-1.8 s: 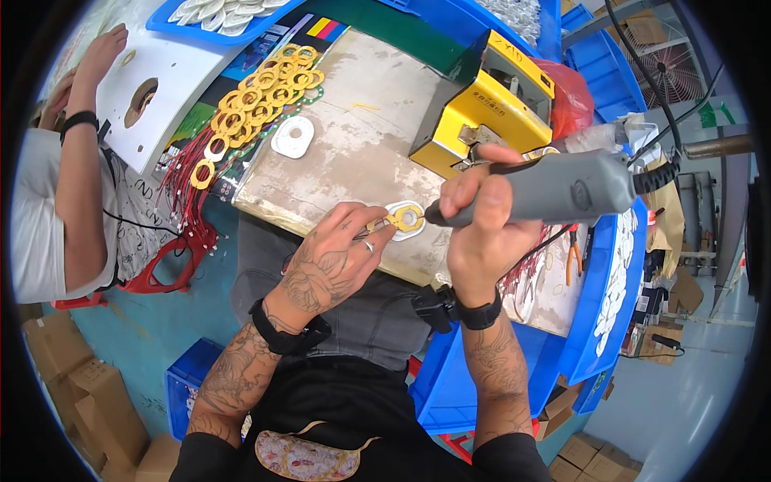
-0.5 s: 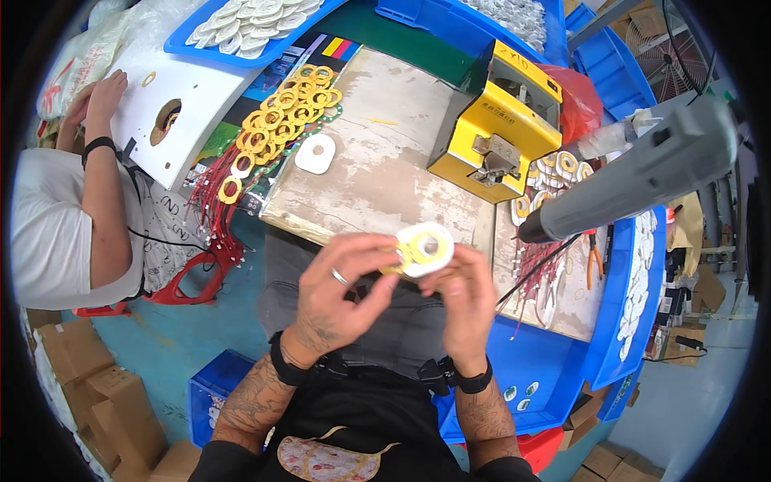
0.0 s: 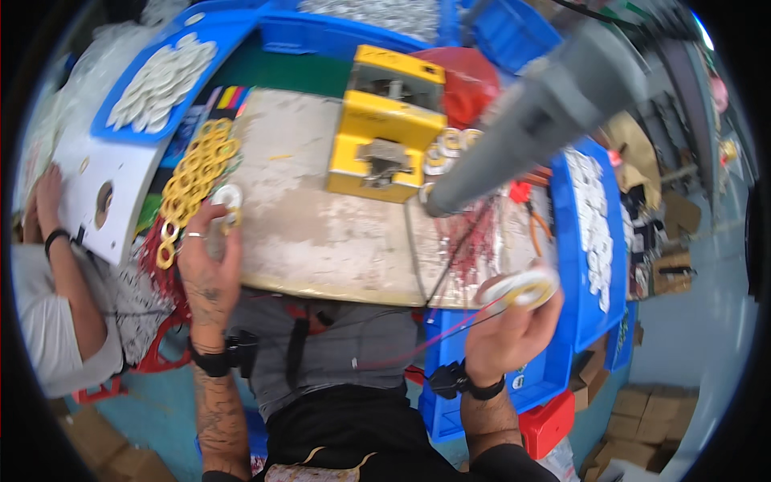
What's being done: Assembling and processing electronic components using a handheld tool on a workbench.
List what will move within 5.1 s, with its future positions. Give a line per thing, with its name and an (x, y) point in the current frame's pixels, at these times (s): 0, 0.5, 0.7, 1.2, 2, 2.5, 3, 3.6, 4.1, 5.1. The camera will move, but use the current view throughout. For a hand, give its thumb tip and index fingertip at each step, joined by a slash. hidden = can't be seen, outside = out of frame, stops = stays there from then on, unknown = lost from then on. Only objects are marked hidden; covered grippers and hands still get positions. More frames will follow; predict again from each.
grey electric screwdriver: (536, 120) (536, 120) (536, 120) (469, 117) (489, 191) (488, 193) (486, 182) (474, 106) (435, 184) (488, 99)
white housing with wired yellow ring: (522, 290) (453, 137) (439, 142) hidden hidden hidden hidden hidden hidden hidden
white plastic housing: (227, 199) (315, 224) (319, 225) (316, 230) (320, 226) (321, 226) (324, 236) (331, 247) stops
yellow ring with red wires: (229, 218) (309, 245) (313, 249) (279, 236) (323, 225) (322, 224) (326, 235) (333, 247) stops
left hand: (234, 233)/(222, 212) (304, 256)/(301, 222) (309, 264)/(310, 235) (283, 252)/(278, 244) (318, 246)/(319, 232) (316, 246)/(322, 228) (321, 264)/(327, 238) (326, 276)/(331, 254) (326, 277)/(332, 253) (326, 274)/(326, 255)
right hand: (518, 298)/(539, 258) (455, 144)/(466, 130) (442, 142)/(453, 126) (360, 207)/(476, 121) (401, 223)/(474, 165) (398, 224)/(473, 163) (412, 199)/(466, 140) (406, 100)/(412, 92) (348, 199)/(354, 168) (415, 89)/(420, 77)

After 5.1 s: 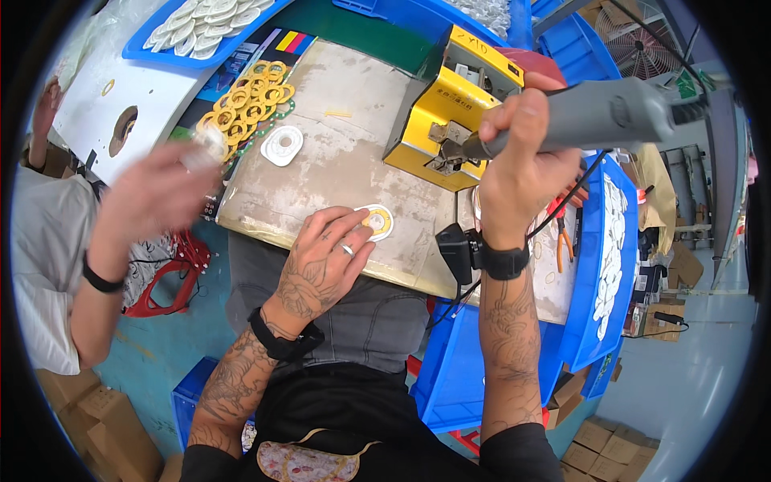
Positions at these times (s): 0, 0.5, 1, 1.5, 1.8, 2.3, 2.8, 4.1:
grey electric screwdriver: (572, 118) (529, 176) (487, 184) (471, 187) (519, 185) (523, 209) stops
white plastic housing: (376, 222) (374, 222) (369, 223) (365, 224) (373, 222) (433, 314) (512, 137) hidden
yellow ring with red wires: (377, 221) (377, 222) (372, 222) (367, 223) (376, 221) (432, 315) (513, 138) hidden
left hand: (363, 247)/(370, 228) (364, 252)/(371, 234) (361, 255)/(368, 236) (359, 253)/(366, 238) (365, 247)/(366, 233) (398, 336)/(407, 303) (340, 278)/(346, 244) (124, 268)/(99, 247)
right hand: (531, 92)/(528, 79) (463, 163)/(459, 136) (388, 188)/(399, 154) (378, 189)/(392, 174) (415, 196)/(441, 149) (432, 335)/(441, 307) (523, 142)/(530, 133) (296, 289)/(287, 258)

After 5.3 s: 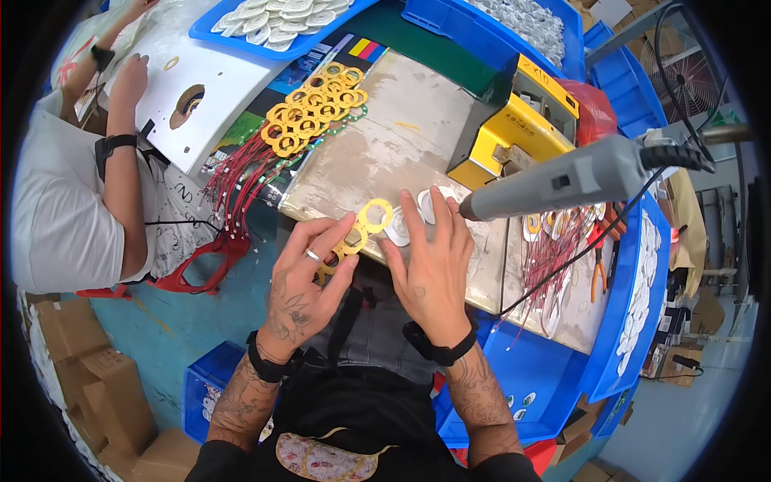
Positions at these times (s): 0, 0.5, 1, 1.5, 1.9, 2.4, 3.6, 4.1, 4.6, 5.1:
grey electric screwdriver: (557, 182) (608, 229) (613, 244) (613, 245) (609, 238) (612, 145) (549, 211) (618, 148) (568, 212) (536, 216)
white plastic housing: (398, 225) (404, 223) (404, 224) (404, 224) (403, 223) (413, 239) (425, 239) (435, 243) stops
bunch of wired yellow rings: (355, 235) (385, 231) (387, 234) (388, 232) (388, 233) (390, 243) (394, 248) (408, 247) stops
left hand: (346, 263)/(351, 219) (372, 254)/(383, 230) (372, 257)/(386, 233) (375, 254)/(387, 230) (374, 254)/(389, 228) (374, 264)/(400, 239) (385, 267)/(411, 241) (395, 268)/(420, 242) (396, 269)/(421, 245) (402, 271)/(419, 247)
right hand: (395, 247)/(411, 204) (576, 220)/(632, 221) (580, 238)/(623, 222) (576, 241)/(622, 222) (576, 241)/(616, 207) (598, 128)/(583, 111) (478, 204)/(483, 188) (592, 126)/(581, 117) (518, 196)/(515, 173) (469, 209)/(469, 194)

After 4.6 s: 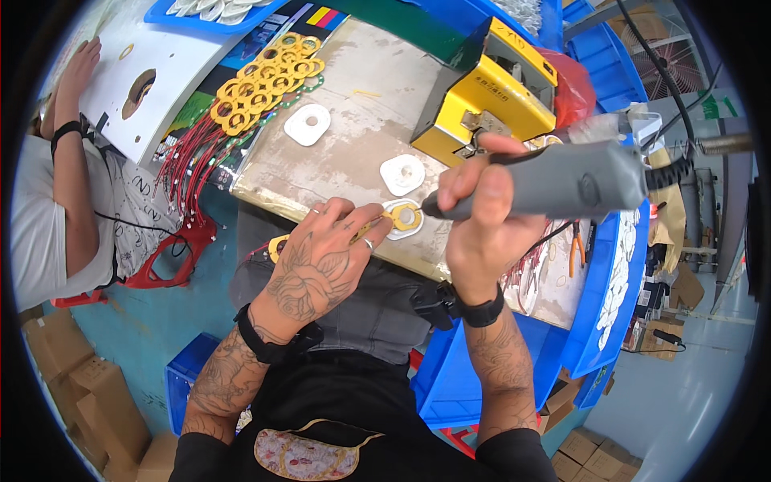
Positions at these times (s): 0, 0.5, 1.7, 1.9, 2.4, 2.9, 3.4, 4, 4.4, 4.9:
grey electric screwdriver: (548, 184) (511, 188) (611, 163) (611, 163) (611, 163) (594, 184) (585, 253) (587, 252) (590, 248) (587, 237)
white plastic housing: (402, 218) (398, 217) (612, 276) (589, 162) hidden hidden hidden hidden hidden hidden
white plastic housing: (402, 175) (402, 175) (402, 175) (402, 175) (402, 175) (402, 175) (402, 175) (409, 213) stops
bunch of wired yellow rings: (373, 224) (369, 228) (359, 237) (287, 169) (403, 181) (394, 218) (360, 202) (388, 217) stops
left hand: (359, 250)/(385, 221) (366, 251)/(383, 224) (346, 258)/(356, 220) (291, 190)/(288, 151) (398, 202)/(408, 171) (388, 234)/(400, 207) (345, 230)/(360, 209) (379, 236)/(398, 217) (382, 237)/(404, 218) (381, 238)/(406, 216)
right hand: (492, 165)/(487, 140) (435, 181)/(435, 164) (600, 276)/(601, 254) (589, 172)/(587, 168) (502, 199)/(630, 140) (571, 184)/(614, 180) (556, 244)/(619, 225) (553, 243)/(620, 223) (554, 243)/(622, 219) (555, 239)/(603, 196)

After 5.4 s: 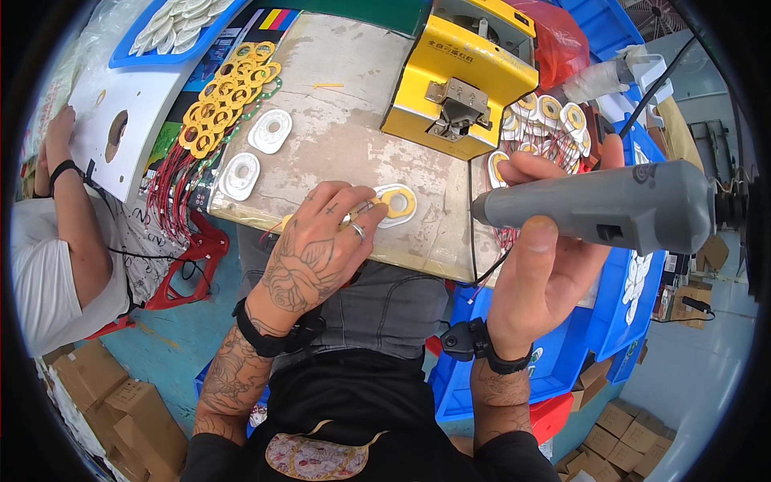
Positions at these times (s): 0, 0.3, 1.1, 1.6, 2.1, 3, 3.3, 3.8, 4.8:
grey electric screwdriver: (596, 207) (596, 205) (588, 61) (582, 75) (588, 84) (531, 161) (521, 155) (586, 73) (487, 162)
right hand: (545, 221)/(607, 150) (546, 223)/(601, 148) (528, 32)/(516, 23) (501, 48)/(512, 34) (534, 48)/(519, 36) (449, 160)/(453, 133) (442, 152)/(442, 135) (513, 47)/(515, 33) (391, 166)/(406, 136)

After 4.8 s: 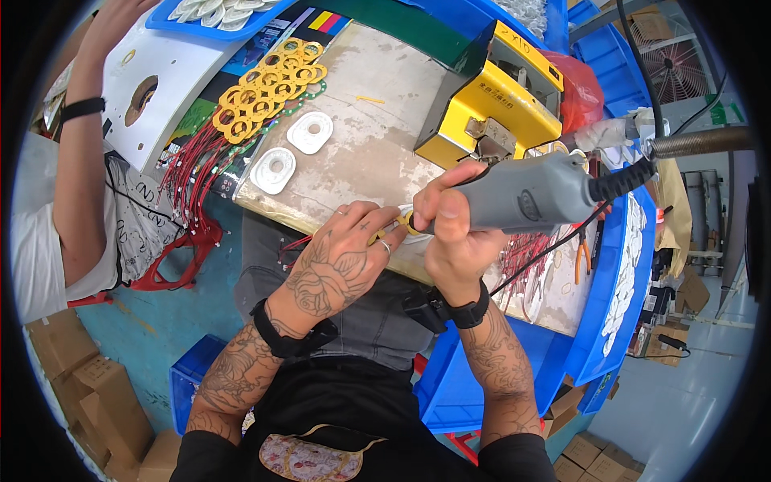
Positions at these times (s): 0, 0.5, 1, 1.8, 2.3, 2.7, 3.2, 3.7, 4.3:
grey electric screwdriver: (512, 196) (570, 204) hidden hidden hidden (537, 160) (537, 160) (571, 104) (600, 280)
white plastic housing: (412, 223) (424, 219) hidden hidden (611, 331) (590, 185) hidden hidden hidden
bunch of wired yellow rings: (383, 231) hidden hidden hidden hidden (333, 174) (297, 205) (318, 210) (329, 207)
white plastic housing: (272, 170) (272, 170) (272, 170) (272, 170) (272, 170) (272, 170) (272, 170) (326, 197) (389, 219)
left hand: (384, 253)/(397, 231) (395, 248)/(404, 226) (428, 299)/(428, 276) (376, 180)/(372, 162) (363, 184)/(364, 172) (347, 181)/(348, 167) (311, 221)/(303, 196) (310, 232)/(320, 205) (332, 223)/(326, 196)
right hand: (440, 189)/(449, 163) (542, 216)/(567, 186) (454, 262)/(451, 248) (555, 333)/(573, 272) (608, 341)/(616, 318) (591, 189)/(596, 186) (607, 187)/(619, 176) (453, 129)/(542, 96) (539, 262)/(589, 240)

